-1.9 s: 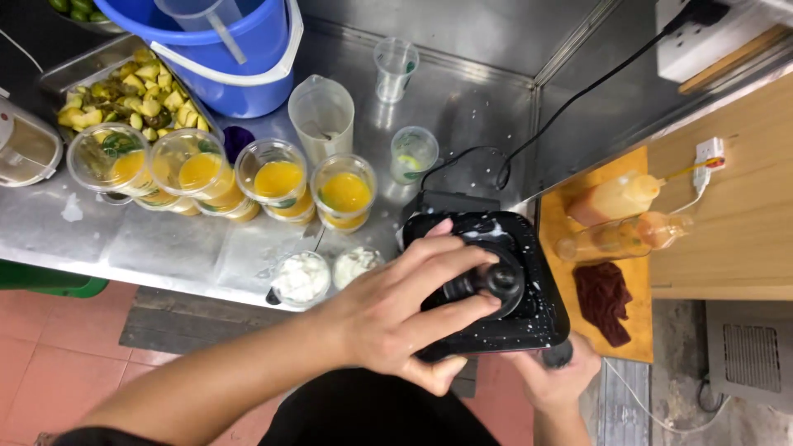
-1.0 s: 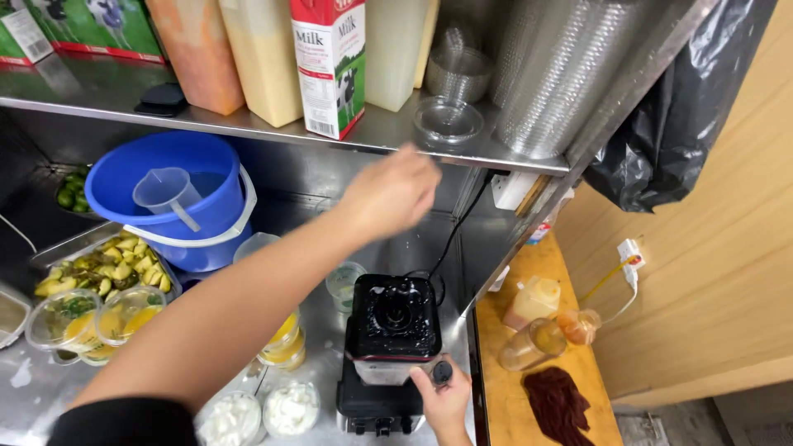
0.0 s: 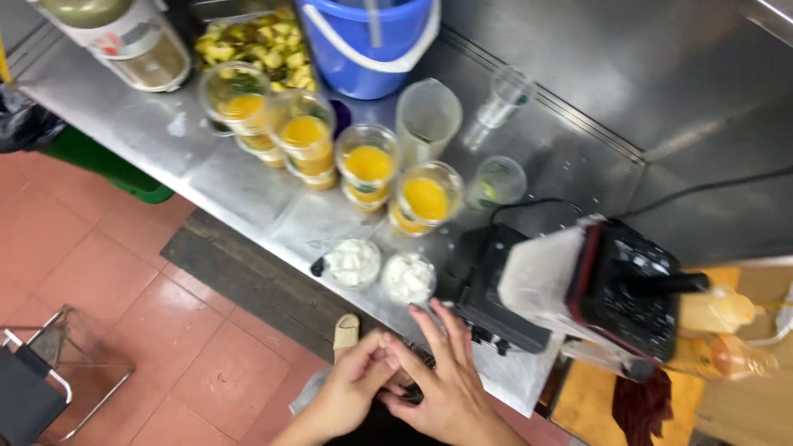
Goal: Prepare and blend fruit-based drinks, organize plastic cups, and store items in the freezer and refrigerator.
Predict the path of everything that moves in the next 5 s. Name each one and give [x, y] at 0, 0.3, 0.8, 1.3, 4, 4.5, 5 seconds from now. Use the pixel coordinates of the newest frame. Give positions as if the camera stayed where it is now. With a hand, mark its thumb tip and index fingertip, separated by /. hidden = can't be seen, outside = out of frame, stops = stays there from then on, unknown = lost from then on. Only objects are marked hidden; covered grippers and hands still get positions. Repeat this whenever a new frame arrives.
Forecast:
plastic cup of white drink: [408, 278] [395, 283] [394, 280] [379, 329] [768, 339] [768, 339] hidden
clear plastic cup lid: [403, 368] [391, 279] [393, 274] [385, 326] [772, 335] [772, 335] hidden
clear plastic cup lid: hidden hidden hidden hidden hidden outside [354, 271]
left hand: [391, 353]/[396, 354] [333, 316]/[334, 297] [278, 319]/[272, 291] [331, 303]/[332, 269] outside outside [330, 340]/[335, 340]
right hand: [388, 394]/[395, 337] [383, 310]/[384, 259] [376, 296]/[388, 255] [386, 362]/[393, 300] outside outside [357, 323]/[350, 262]

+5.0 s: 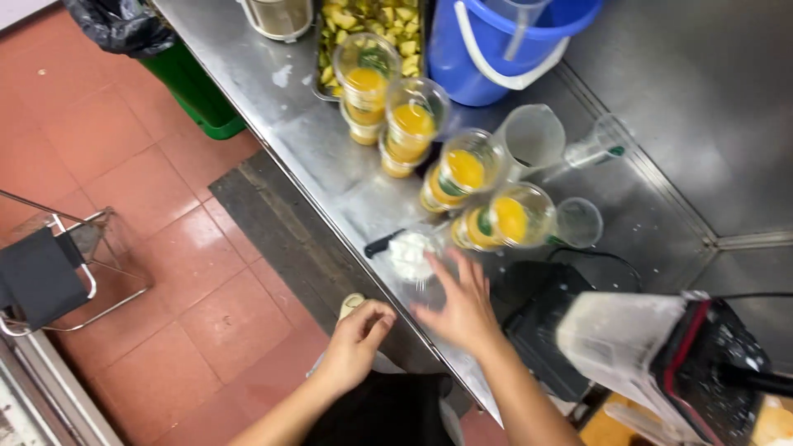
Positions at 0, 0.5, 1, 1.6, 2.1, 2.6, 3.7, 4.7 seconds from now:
plastic cup of white drink: [411, 255] [405, 250] [405, 253] [405, 247] [421, 250] [280, 257] outside outside
clear plastic cup lid: [428, 266] [406, 244] [408, 248] [404, 246] [415, 250] [279, 253] outside outside
left hand: [390, 323]/[392, 324] [318, 296]/[325, 297] [305, 315]/[312, 312] [199, 320]/[213, 310] unknown
right hand: [416, 315]/[428, 257] [382, 264]/[402, 225] [382, 267]/[396, 228] [374, 260]/[396, 226] [390, 257]/[425, 228] [264, 270]/[277, 232] outside outside

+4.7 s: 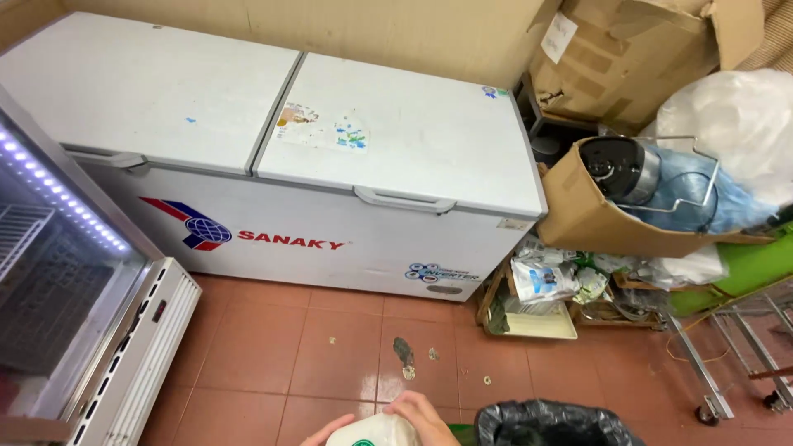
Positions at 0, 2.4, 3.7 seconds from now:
plastic cup of white drink: [372, 435] [418, 141] [398, 223]
clear plastic cup lid: [401, 432] [429, 138] [400, 220]
left hand: [338, 442]/[352, 415] [371, 26]/[365, 12] [337, 258]/[336, 256]
right hand: [401, 435]/[391, 413] [420, 146]/[429, 134] [392, 231]/[393, 227]

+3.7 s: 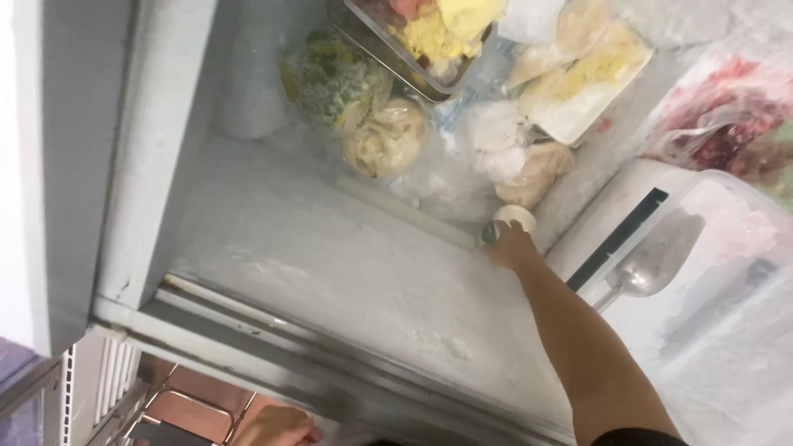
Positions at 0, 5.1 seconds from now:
left hand: [311, 436]/[312, 428] outside

